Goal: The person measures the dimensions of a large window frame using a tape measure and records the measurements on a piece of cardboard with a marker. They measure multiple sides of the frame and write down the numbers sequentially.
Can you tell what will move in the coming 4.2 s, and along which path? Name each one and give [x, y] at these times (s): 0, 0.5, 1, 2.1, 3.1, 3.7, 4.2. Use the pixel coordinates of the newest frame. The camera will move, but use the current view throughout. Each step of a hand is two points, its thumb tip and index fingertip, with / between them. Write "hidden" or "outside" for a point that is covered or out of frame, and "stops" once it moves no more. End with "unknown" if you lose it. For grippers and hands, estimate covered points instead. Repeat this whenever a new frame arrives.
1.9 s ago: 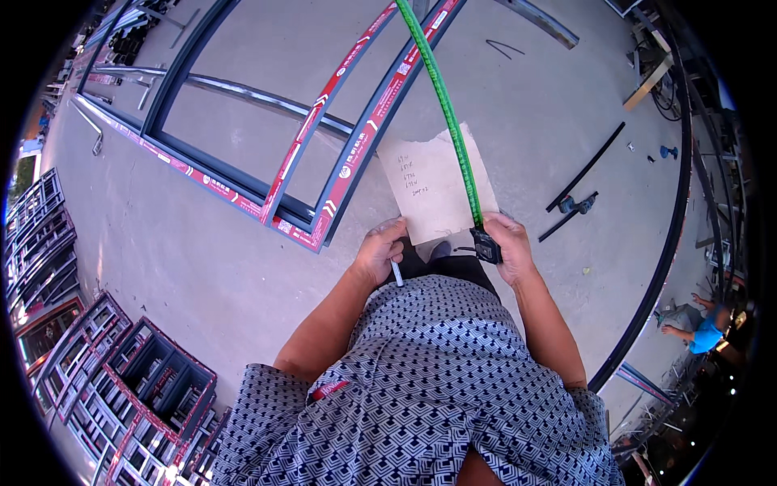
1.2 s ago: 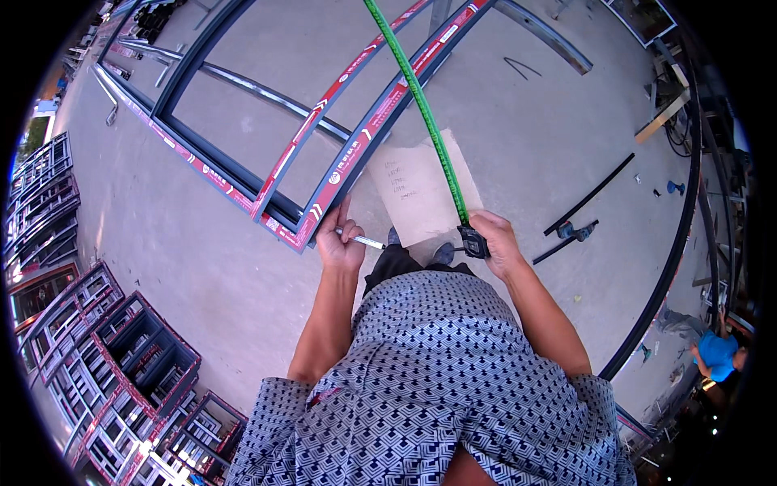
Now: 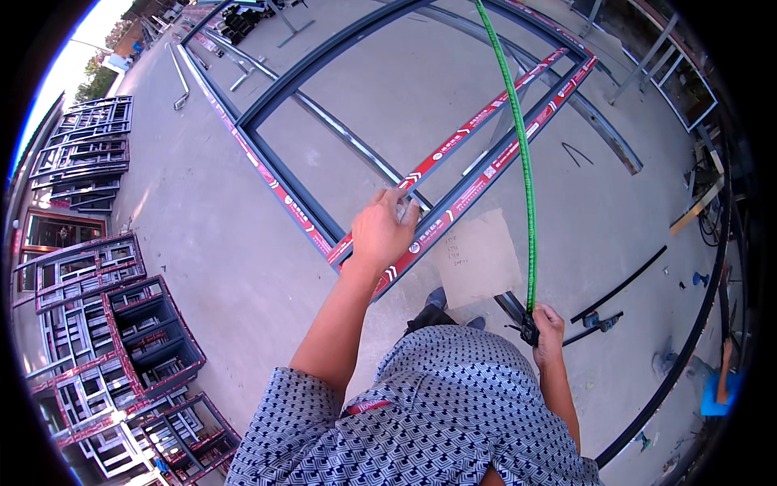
tape measure with green blade: [529, 330] [529, 336] [524, 333] [521, 340] [495, 338] [429, 348] [419, 343]
white marker: [402, 207] [330, 223] [260, 241] hidden [198, 223] [198, 138] [200, 151]
thin metal strip with red film: [467, 130] [463, 125] [353, 83] [224, 155] [241, 70] [279, 48] [264, 60]
left hand: [416, 204]/[401, 196] [388, 213]/[374, 211] [310, 207]/[298, 211] [251, 215]/[245, 229] [227, 185]/[217, 190] [236, 121]/[227, 121] [230, 124]/[219, 121]
right hand: [535, 306]/[529, 303] [536, 313]/[530, 310] [532, 310]/[526, 308] [525, 319]/[521, 317] [500, 320]/[496, 319] [439, 328]/[436, 325] [428, 323]/[425, 323]

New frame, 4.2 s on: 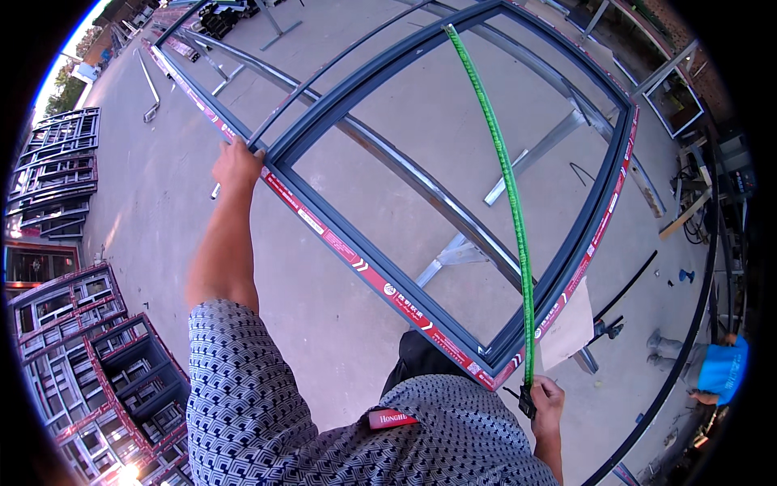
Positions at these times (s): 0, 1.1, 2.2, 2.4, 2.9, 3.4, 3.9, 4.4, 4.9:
tape measure with green blade: [527, 401] [540, 403] [533, 395] [531, 394] [530, 393] [526, 387] [523, 387] stops
white marker: [216, 190] [363, 299] [368, 243] [369, 243] [368, 242] [355, 231] stops
thin metal strip with red film: [325, 67] [388, 104] stops
left hand: [259, 152]/[241, 146] [371, 239]/[371, 260] [373, 240]/[374, 226] [374, 241]/[376, 230] [372, 240]/[374, 233] [368, 231]/[368, 224] stops

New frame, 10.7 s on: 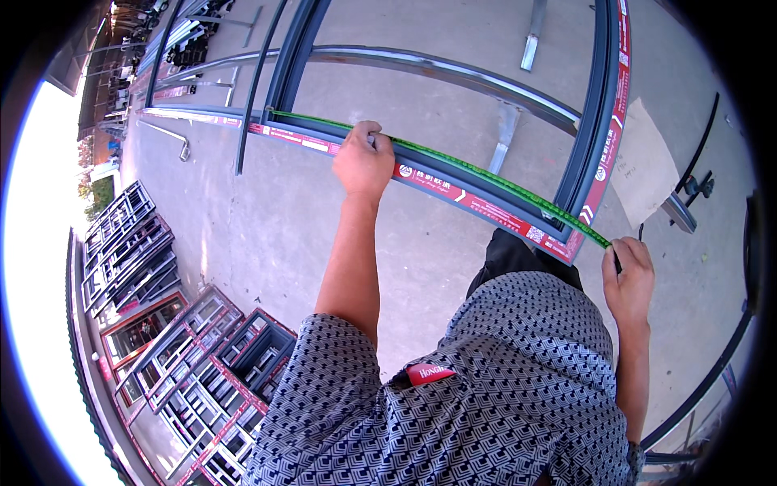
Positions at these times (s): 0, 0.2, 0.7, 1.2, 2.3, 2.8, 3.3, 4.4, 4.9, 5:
white marker: [371, 141] [367, 139] [356, 136] stops

